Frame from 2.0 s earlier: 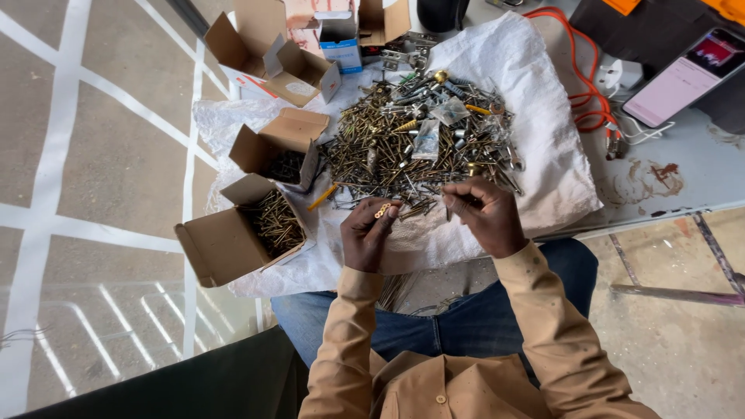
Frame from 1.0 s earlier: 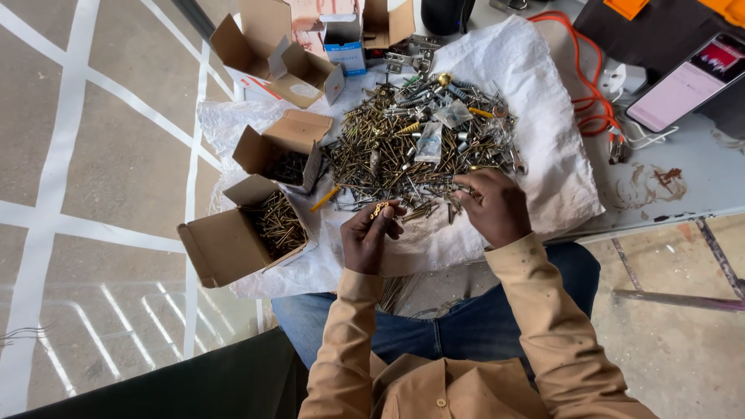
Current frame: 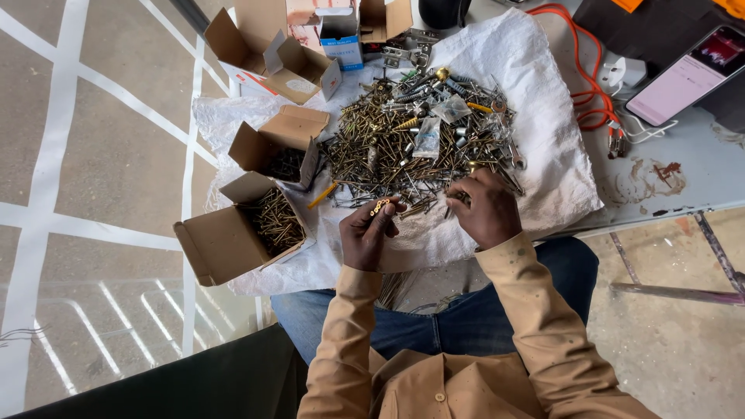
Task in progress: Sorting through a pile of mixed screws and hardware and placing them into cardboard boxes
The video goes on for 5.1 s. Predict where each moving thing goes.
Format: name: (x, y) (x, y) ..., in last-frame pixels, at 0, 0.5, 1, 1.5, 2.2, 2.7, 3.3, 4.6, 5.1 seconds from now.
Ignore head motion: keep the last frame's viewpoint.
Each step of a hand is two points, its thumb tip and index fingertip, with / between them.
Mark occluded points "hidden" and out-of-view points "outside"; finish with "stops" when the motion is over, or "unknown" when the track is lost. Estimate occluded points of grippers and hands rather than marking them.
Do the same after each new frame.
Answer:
left hand: (392, 205)/(397, 199) (400, 207)/(402, 200) (407, 215)/(405, 204) (381, 202)/(383, 195) (391, 205)/(391, 199) (394, 206)/(395, 201) (377, 203)/(382, 193) (300, 236)/(291, 215) (362, 225)/(365, 224)
right hand: (451, 204)/(454, 193) (432, 199)/(434, 196) (404, 213)/(408, 211) (414, 214)/(416, 206) (415, 210)/(418, 205) (398, 210)/(404, 205) (393, 204)/(395, 198) (399, 200)/(400, 205) (421, 192)/(411, 203)

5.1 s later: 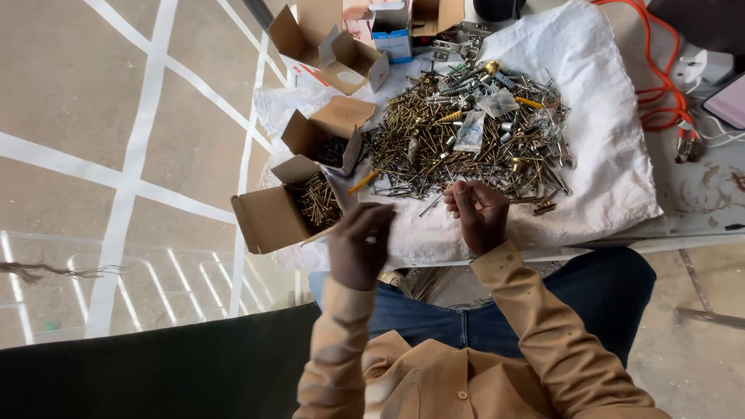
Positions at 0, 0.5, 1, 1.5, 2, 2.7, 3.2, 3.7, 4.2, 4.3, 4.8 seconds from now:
left hand: (396, 209)/(399, 208) (446, 214)/(437, 205) (449, 195)/(437, 176) (435, 192)/(439, 183) (435, 192)/(439, 184) (436, 192)/(439, 184) (433, 191)/(437, 185) (433, 190)/(436, 184) (403, 189)/(413, 185) (401, 192)/(408, 187) (479, 219)/(474, 199)
right hand: (458, 182)/(447, 193) (457, 246)/(458, 232) (460, 236)/(461, 232) (555, 195)/(561, 180) (550, 157)/(555, 155) (575, 168)/(582, 167) (539, 135)/(541, 121) (530, 170)/(537, 160) (529, 200)/(538, 200) (530, 200)/(541, 200) (486, 202)/(483, 200)

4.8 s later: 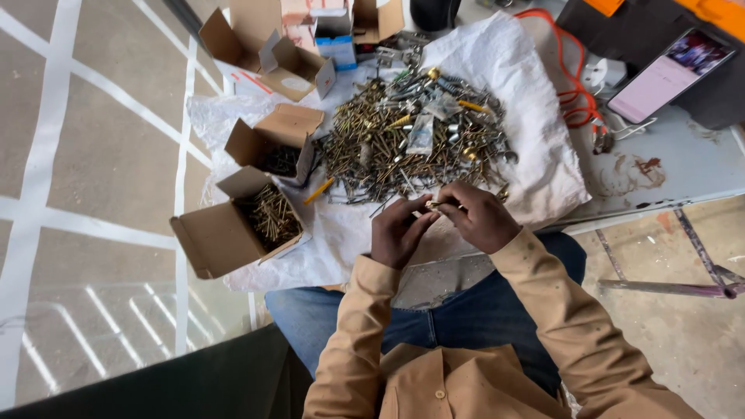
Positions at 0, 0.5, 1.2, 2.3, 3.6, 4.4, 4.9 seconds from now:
bunch of brass screws: (431, 205) (405, 205) (411, 203) (402, 203) (392, 204) stops
left hand: (436, 215)/(430, 197) (401, 202)/(401, 197) (412, 208)/(409, 201) (408, 209)/(408, 212) (400, 205)/(404, 206) stops
right hand: (440, 199)/(437, 197) (440, 177)/(451, 153) (424, 205)/(418, 207) (440, 187)/(439, 186) (432, 182)/(436, 178) (419, 190)/(423, 185) (399, 210)/(401, 202)

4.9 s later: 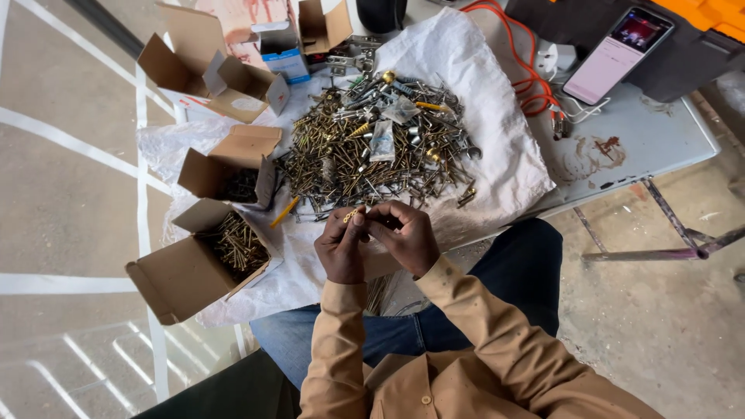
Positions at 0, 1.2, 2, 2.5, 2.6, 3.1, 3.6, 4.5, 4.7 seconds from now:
right hand: (363, 222)/(364, 213) (448, 164)/(448, 163) (368, 220)/(368, 223) (372, 224)/(368, 229) (372, 226)/(369, 232) (443, 186)/(452, 191) (437, 174)/(444, 176) (432, 185)/(432, 180) (428, 183)/(429, 178)

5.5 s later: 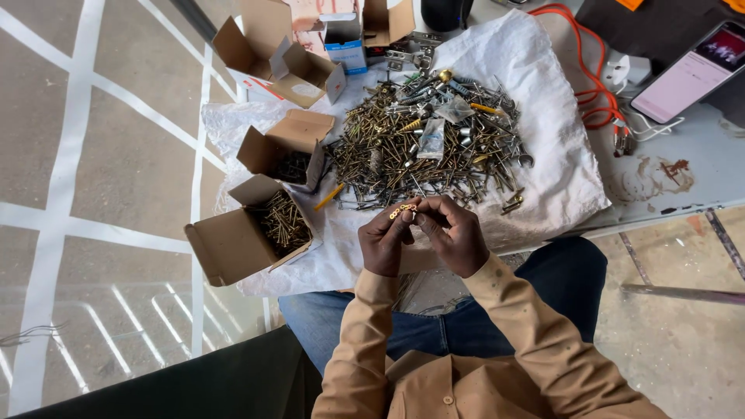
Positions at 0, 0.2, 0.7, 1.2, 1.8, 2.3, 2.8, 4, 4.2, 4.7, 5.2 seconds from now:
bunch of brass screws: (403, 209) (404, 211) (391, 210) (394, 207) (413, 205) (351, 183) hidden hidden hidden hidden hidden
left hand: (410, 210)/(417, 206) (413, 213)/(415, 205) (403, 206)/(405, 202) (392, 212)/(406, 220) (410, 212)/(421, 195) (359, 192)/(382, 203) (334, 206)/(354, 210) (435, 221)/(430, 204) (440, 226)/(443, 218) (436, 214)/(438, 208) (436, 216)/(440, 212)
right hand: (420, 211)/(416, 210) (413, 216)/(414, 212) (397, 217)/(395, 224) (390, 219)/(389, 229) (421, 206)/(412, 228) (355, 194)/(355, 198) (276, 230)/(292, 218) (457, 216)/(461, 217) (439, 225)/(443, 227) (458, 242)/(465, 227) (461, 211)/(468, 204)

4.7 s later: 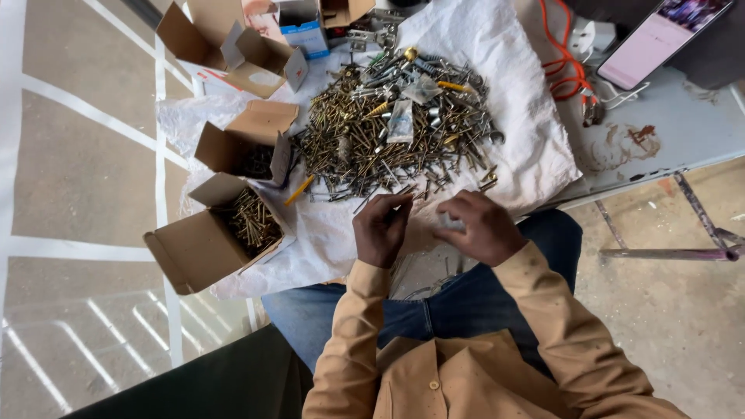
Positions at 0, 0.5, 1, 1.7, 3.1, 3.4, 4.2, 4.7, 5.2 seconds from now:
left hand: (409, 202)/(410, 196) (409, 204)/(412, 200) (416, 209)/(419, 197) (405, 207)/(405, 194) (414, 212)/(412, 205) (412, 212)/(410, 209) (406, 212)/(400, 209) stops
right hand: (434, 228)/(439, 212) (435, 195)/(441, 188) (414, 220)/(416, 217) (490, 171)/(498, 165) (480, 187)/(474, 174) (493, 191)/(491, 186) (430, 173)/(431, 173) (413, 185)/(411, 178) (402, 203)/(407, 199)

